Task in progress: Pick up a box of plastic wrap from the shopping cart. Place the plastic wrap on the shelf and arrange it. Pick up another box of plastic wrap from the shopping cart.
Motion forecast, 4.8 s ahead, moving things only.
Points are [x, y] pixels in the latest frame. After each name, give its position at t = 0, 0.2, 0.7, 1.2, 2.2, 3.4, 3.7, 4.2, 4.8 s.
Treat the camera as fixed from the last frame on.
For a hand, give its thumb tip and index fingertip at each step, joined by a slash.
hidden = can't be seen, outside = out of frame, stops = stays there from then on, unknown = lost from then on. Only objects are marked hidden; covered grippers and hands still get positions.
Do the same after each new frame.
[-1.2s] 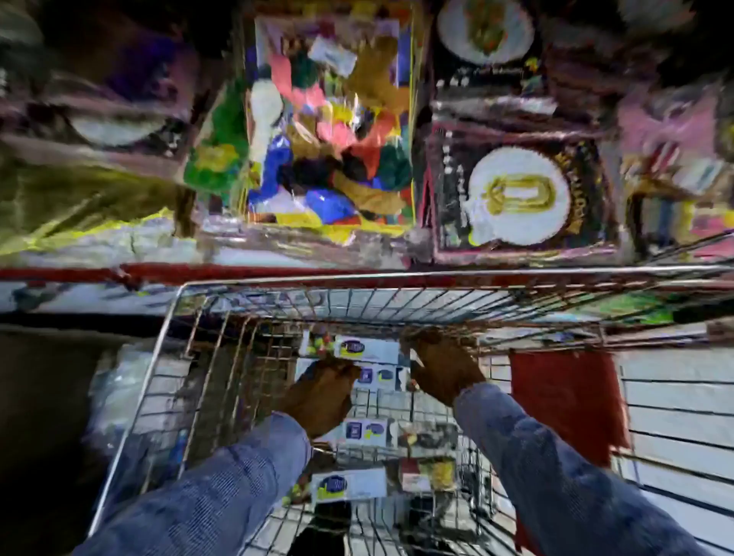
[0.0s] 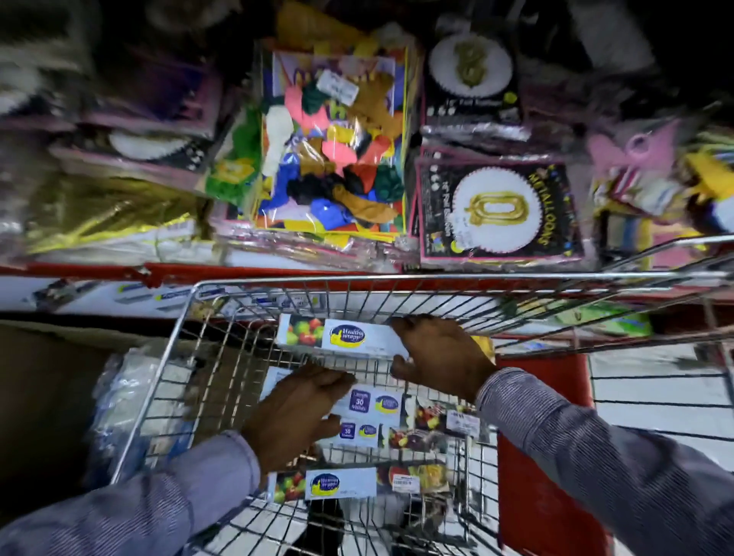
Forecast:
light blue plastic wrap box: [384, 340] [373, 299] hidden outside outside stops
light blue plastic wrap box: [373, 406] [390, 388] hidden hidden outside outside stops
light blue plastic wrap box: [373, 436] [373, 436] [373, 436] [373, 436] [373, 436] [373, 436] [373, 436] [362, 431] [375, 391]
light blue plastic wrap box: [359, 481] [359, 481] [359, 481] [359, 481] [359, 481] [359, 481] [359, 481] [359, 481] [375, 476]
left hand: [329, 447]/[344, 387] [331, 448]/[355, 364] unknown
right hand: [394, 357]/[394, 323] [396, 332]/[399, 279] unknown

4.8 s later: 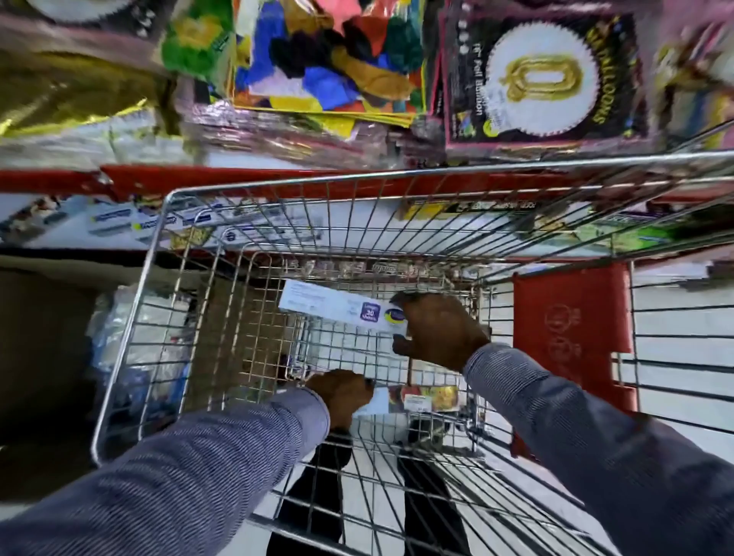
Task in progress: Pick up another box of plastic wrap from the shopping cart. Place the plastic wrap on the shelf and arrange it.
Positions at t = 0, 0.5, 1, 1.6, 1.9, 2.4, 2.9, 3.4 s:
light blue plastic wrap box: [384, 399] [391, 280] hidden hidden hidden hidden hidden hidden
left hand: [346, 417]/[357, 388] [357, 325]/[364, 249] unknown
right hand: [394, 340]/[393, 300] [441, 50]/outside unknown

